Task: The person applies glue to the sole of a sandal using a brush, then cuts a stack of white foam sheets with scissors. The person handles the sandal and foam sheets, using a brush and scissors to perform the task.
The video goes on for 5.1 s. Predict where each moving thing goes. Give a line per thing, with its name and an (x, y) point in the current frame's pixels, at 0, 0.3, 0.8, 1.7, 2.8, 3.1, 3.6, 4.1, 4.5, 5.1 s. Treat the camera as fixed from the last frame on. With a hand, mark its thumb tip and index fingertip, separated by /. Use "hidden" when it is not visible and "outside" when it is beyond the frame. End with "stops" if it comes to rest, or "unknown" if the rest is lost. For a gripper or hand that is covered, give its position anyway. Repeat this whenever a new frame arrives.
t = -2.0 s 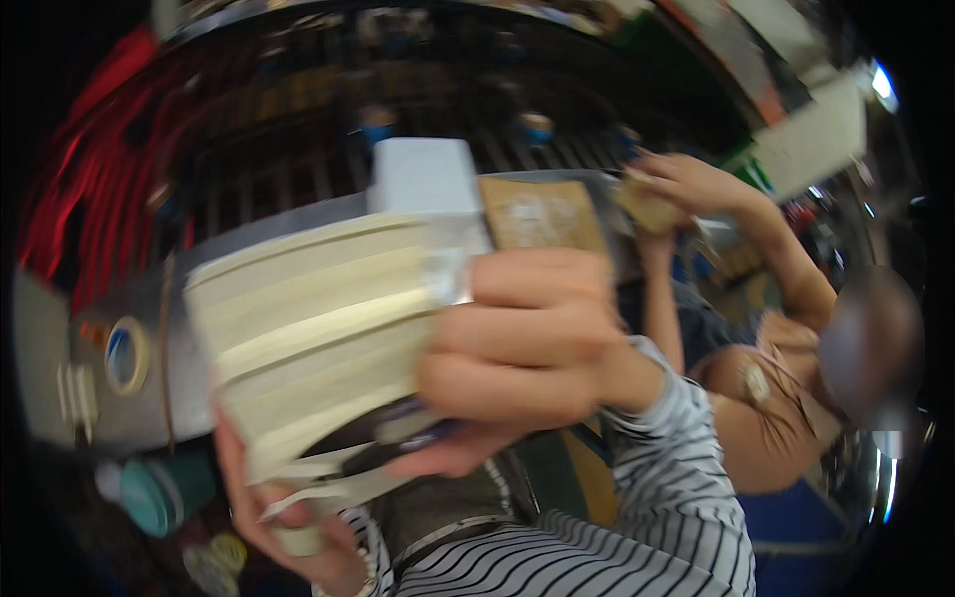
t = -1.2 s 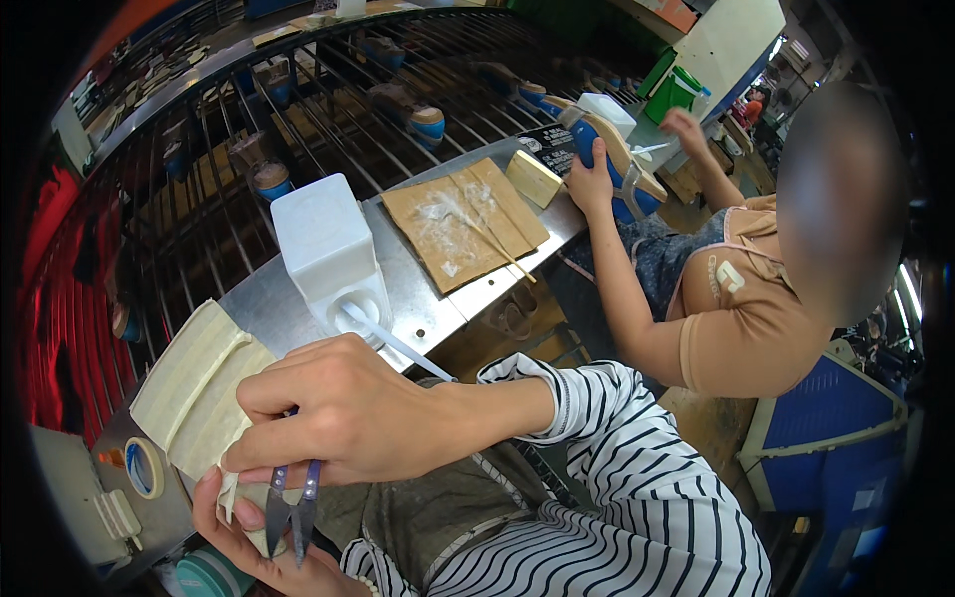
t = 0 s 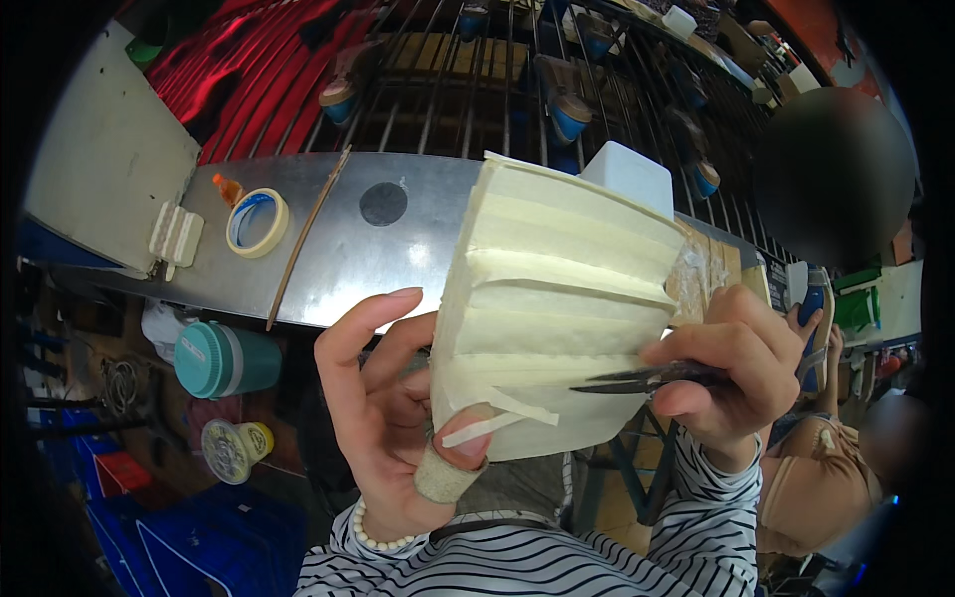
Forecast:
stepped block wrapped in cream masking tape: (552, 306) (528, 286) (368, 248) (330, 289) (311, 364) (311, 363) (338, 357) (349, 351) (424, 351) (483, 363)
purple-handled thread snips: (657, 379) (725, 341) (628, 280) (561, 417) (558, 418) (558, 416) (683, 308) (700, 296) (690, 255) (709, 228)
left hand: (480, 419)/(367, 285) (501, 426)/(366, 273) (479, 454)/(377, 230) (237, 593)/(157, 347) outside/(193, 450) outside/(197, 454) outside/(218, 450) outside/(241, 459) outside/(318, 416) (409, 593)/(315, 375)
right hand: (618, 443)/(656, 326) (666, 387)/(716, 316) (607, 337)/(565, 264) (517, 490)/(556, 387) (483, 509)/(557, 394) (510, 499)/(556, 400) (540, 458)/(619, 305) (609, 375)/(635, 279) (579, 288)/(636, 259) (558, 279)/(657, 233)

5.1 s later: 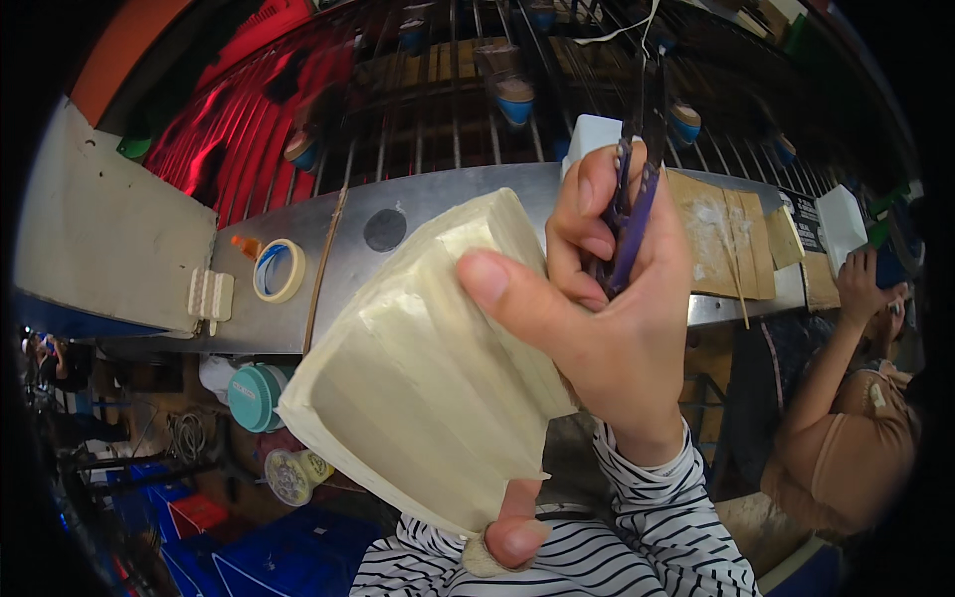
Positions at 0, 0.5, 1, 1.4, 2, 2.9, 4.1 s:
stepped block wrapped in cream masking tape: (430, 366) (408, 352) (422, 293) (378, 261) (359, 288) (445, 275) (450, 268)
purple-handled thread snips: (634, 179) (606, 180) (579, 210) (597, 258) (595, 294) (576, 316) (533, 312)
left hand: (374, 572)/(289, 391) (381, 524)/(332, 308) (411, 406)/(427, 243) (368, 402)/(380, 277) (312, 420)/(369, 259) (403, 295)/(360, 274) (428, 302)/(393, 274)
right hand: (471, 277)/(577, 202) (495, 262)/(569, 198) (519, 257)/(534, 248) (592, 254)/(528, 270) (590, 338)/(595, 210) (546, 334)/(577, 215) (499, 321)/(515, 283)

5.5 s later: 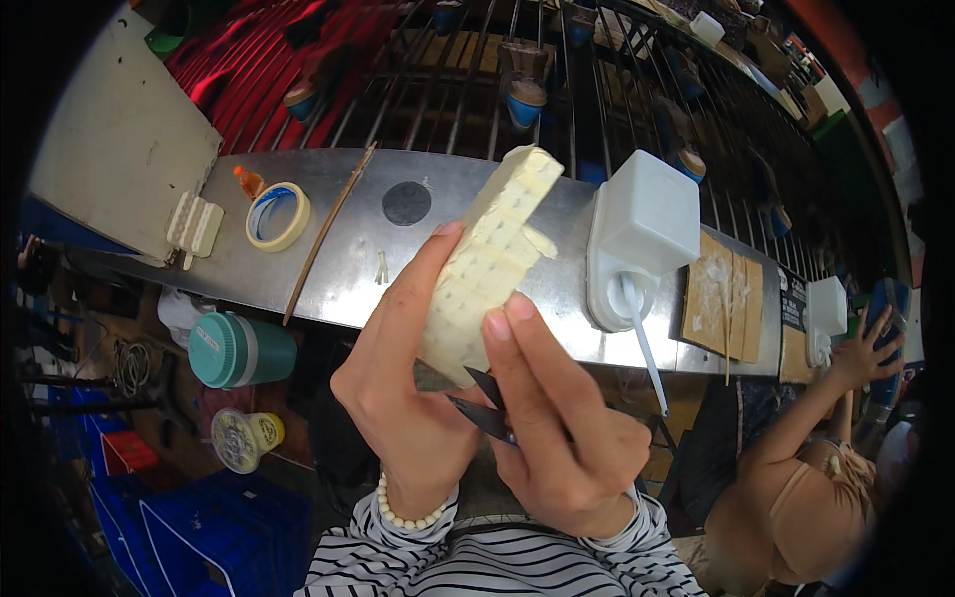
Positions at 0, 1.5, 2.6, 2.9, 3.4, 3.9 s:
stepped block wrapped in cream masking tape: (485, 261) (514, 274) (555, 286) (548, 289) (544, 302) (491, 311)
purple-handled thread snips: (492, 410) hidden (616, 427) (620, 442) (628, 472) (672, 510)
left hand: (502, 322)/(439, 230) (523, 321)/(416, 227) (559, 436)/(447, 320) (488, 443)/(437, 323) (428, 430)/(353, 268) (423, 375)/(406, 257)
right hand: (509, 399)/(501, 336) (517, 450)/(508, 430) (571, 391)/(596, 332) (590, 406)/(625, 380) (555, 438)/(597, 402) (577, 491)/(626, 462)

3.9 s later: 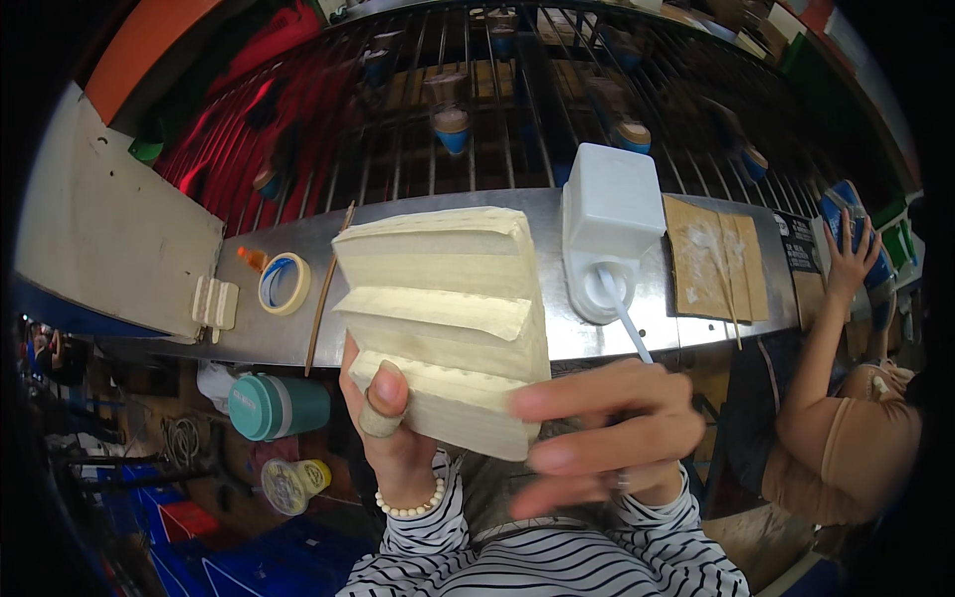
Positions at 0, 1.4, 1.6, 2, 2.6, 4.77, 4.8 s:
stepped block wrapped in cream masking tape: (445, 328) (423, 345) (455, 348) (474, 375) (487, 371) (448, 378) (453, 382)
purple-handled thread snips: (615, 485) (637, 324) (720, 312) (673, 345) (697, 337) (690, 355) (685, 355)
left hand: (374, 385)/(379, 298) (316, 381)/(333, 279) (350, 396)/(372, 273) (436, 423)/(323, 290) (472, 450)/(321, 284) (379, 419)/(301, 297) (392, 421)/(299, 298)
right hand: (523, 473)/(535, 438) (617, 336)/(606, 302) (700, 330)/(675, 260) (631, 387)/(663, 310) (674, 357)/(685, 317) (648, 391)/(671, 328) (641, 395)/(670, 328)

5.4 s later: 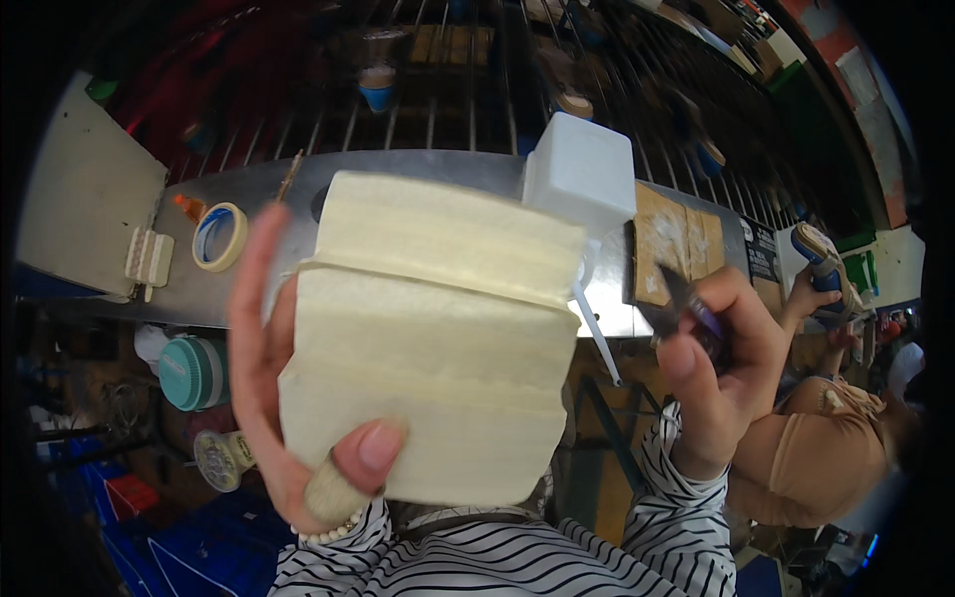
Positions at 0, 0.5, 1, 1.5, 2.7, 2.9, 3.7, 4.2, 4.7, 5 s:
stepped block wrapped in cream masking tape: (430, 337) (413, 289) (433, 318) (433, 343) (418, 300) (423, 294) (436, 276) (393, 306) (435, 325) (438, 358)
purple-handled thread snips: (691, 316) (672, 353) (580, 365) (582, 379) (452, 434) (450, 427) (386, 476) (578, 339) (685, 290) (655, 348)
left hand: (410, 429)/(269, 232) (448, 379)/(288, 303) (453, 376)/(342, 309) (453, 385)/(339, 317) (466, 387)/(331, 308) (471, 383)/(337, 299) (458, 370)/(340, 286) (448, 403)/(294, 322) (407, 400)/(284, 238) (398, 413)/(298, 244)
right hand: (636, 350)/(667, 327) (584, 363)/(611, 327) (523, 358)/(557, 347) (523, 372)/(559, 356) (432, 454)/(474, 397) (423, 462)/(462, 399) (411, 471)/(427, 428) (535, 319)/(556, 316) (681, 313)/(655, 244) (602, 378)/(644, 320)

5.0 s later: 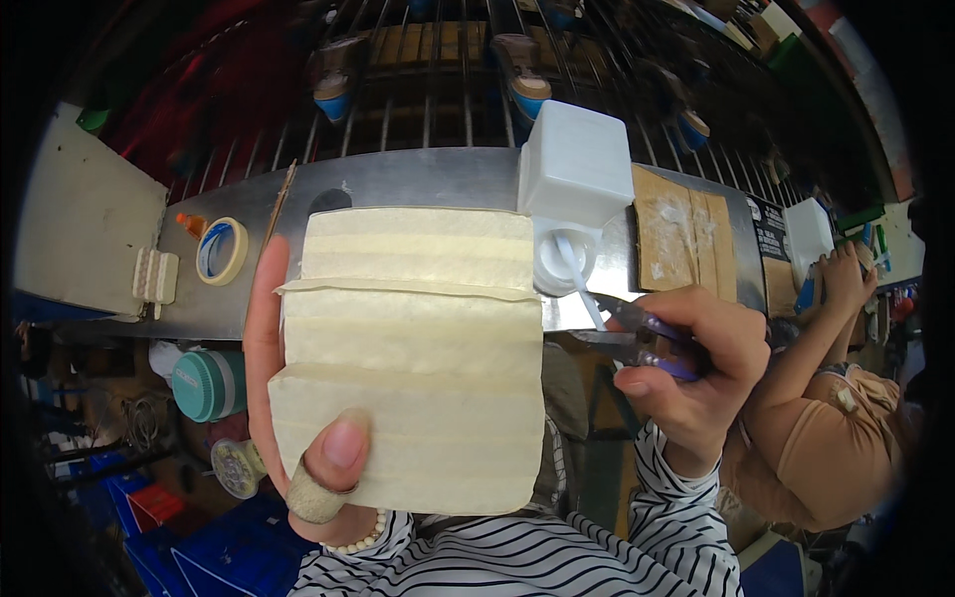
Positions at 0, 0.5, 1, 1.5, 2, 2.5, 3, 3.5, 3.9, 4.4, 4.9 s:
stepped block wrapped in cream masking tape: (410, 361) (494, 374) (593, 356) (710, 339) (780, 331) (807, 325) (785, 338) (792, 341) (790, 339) (804, 342) (813, 347)
purple-handled thread snips: (645, 342) (656, 357) (714, 368) (771, 374) (777, 368) (792, 366) (794, 376) (787, 383) (789, 381) (793, 386) (795, 387)
left hand: (350, 419)/(281, 257) (458, 440)/(355, 243) (646, 406)/(438, 209) (784, 366)/(582, 173) (843, 373)/(723, 188) (869, 354)/(742, 180) (850, 371)/(707, 186) (859, 380)/(707, 185) (859, 383)/(699, 191) (860, 407)/(719, 184) (835, 452)/(754, 208)
right hand: (588, 376)/(632, 312) (616, 374)/(657, 340) (680, 371)/(717, 355) (749, 374)/(772, 366) (769, 368)/(783, 376) (783, 362)/(793, 365) (782, 376)/(793, 370) (773, 380)/(787, 376) (773, 378)/(791, 374) (777, 386)/(791, 379) (779, 387)/(794, 380)

